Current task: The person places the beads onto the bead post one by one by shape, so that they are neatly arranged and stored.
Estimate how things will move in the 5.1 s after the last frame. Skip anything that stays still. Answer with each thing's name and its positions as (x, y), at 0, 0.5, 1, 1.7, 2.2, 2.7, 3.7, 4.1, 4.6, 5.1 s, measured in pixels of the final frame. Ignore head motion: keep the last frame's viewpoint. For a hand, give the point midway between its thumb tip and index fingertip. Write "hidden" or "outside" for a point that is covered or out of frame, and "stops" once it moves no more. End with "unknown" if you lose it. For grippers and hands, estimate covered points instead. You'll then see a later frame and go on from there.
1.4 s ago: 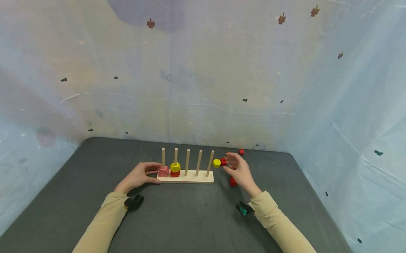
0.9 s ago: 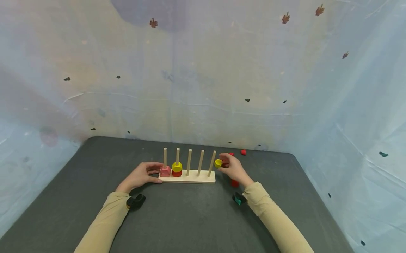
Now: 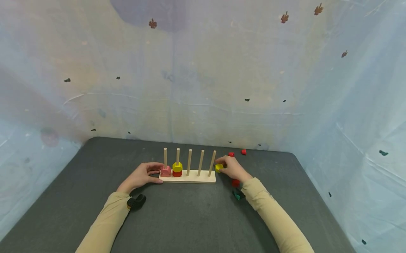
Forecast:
yellow hexagonal bead: (219, 168) (221, 171) (222, 175) (224, 166) (221, 146) (191, 145) (178, 148) (178, 153) (178, 160) (178, 161)
right hand: (214, 167) (216, 173) (218, 177) (222, 167) (218, 148) (188, 145) (174, 148) (175, 153) (176, 160) (178, 161)

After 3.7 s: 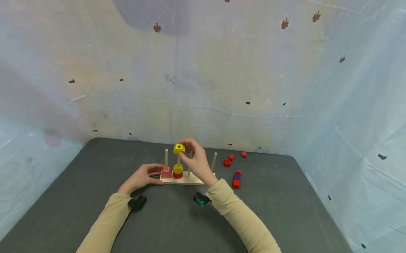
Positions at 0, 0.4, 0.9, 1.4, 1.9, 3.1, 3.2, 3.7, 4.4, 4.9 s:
yellow hexagonal bead: (179, 149) (179, 154) (179, 161) stops
red square bead: (236, 184) (236, 184) (236, 184) (236, 184) (236, 184) (236, 184) (236, 184) (237, 185) (234, 183) (233, 163)
right hand: (176, 149) (177, 154) (177, 161) (179, 161) (190, 169) (235, 181) (234, 182) (234, 183) (231, 184) (231, 165)

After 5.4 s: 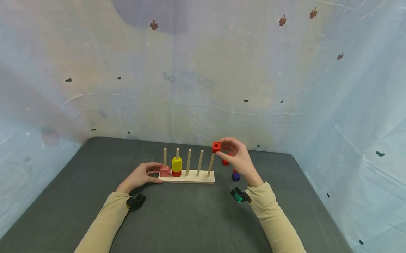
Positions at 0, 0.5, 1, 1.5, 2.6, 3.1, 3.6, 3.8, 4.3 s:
red square bead: (216, 147) (195, 147) (190, 148) (189, 149) (188, 169) (187, 173) stops
right hand: (215, 148) (194, 148) (188, 150) (188, 151) (187, 170) (187, 173) (188, 172) (193, 172) (214, 171)

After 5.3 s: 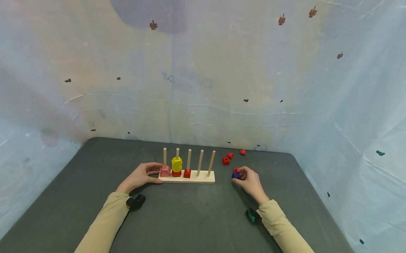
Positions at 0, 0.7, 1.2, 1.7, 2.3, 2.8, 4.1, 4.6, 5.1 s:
dark blue square bead: (236, 176) (235, 168) (218, 144) (189, 149) (190, 149) (189, 156) (187, 170) stops
right hand: (233, 177) (232, 167) (216, 145) (188, 151) (187, 150) (187, 155) (189, 170) (202, 177) (226, 165)

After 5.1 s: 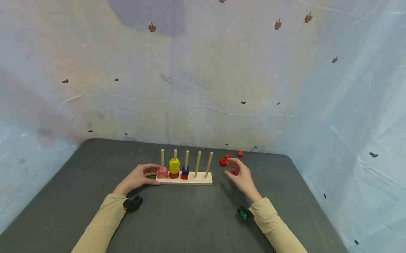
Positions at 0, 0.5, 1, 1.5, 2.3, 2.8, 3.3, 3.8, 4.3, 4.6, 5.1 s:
red square bead: (223, 162) (224, 162) (222, 163) (222, 164) (202, 141) (187, 148) (189, 148) (187, 154) (186, 162) (186, 165) (186, 167)
right hand: (223, 166) (221, 162) (220, 161) (219, 163) (198, 141) (183, 148) (186, 150) (186, 154) (185, 161) (185, 165) (185, 167)

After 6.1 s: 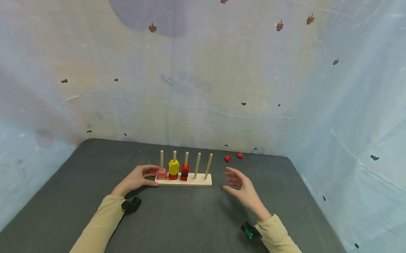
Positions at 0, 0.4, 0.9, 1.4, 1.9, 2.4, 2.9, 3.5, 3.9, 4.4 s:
red round bead: (234, 174) (234, 174) (234, 174) (234, 174) (233, 174) (233, 175) (227, 157) (207, 148) (203, 152) (206, 152)
right hand: (222, 178) (236, 171) (238, 168) (233, 168) (230, 171) (230, 174) (224, 156) (204, 149) (200, 152) (202, 152)

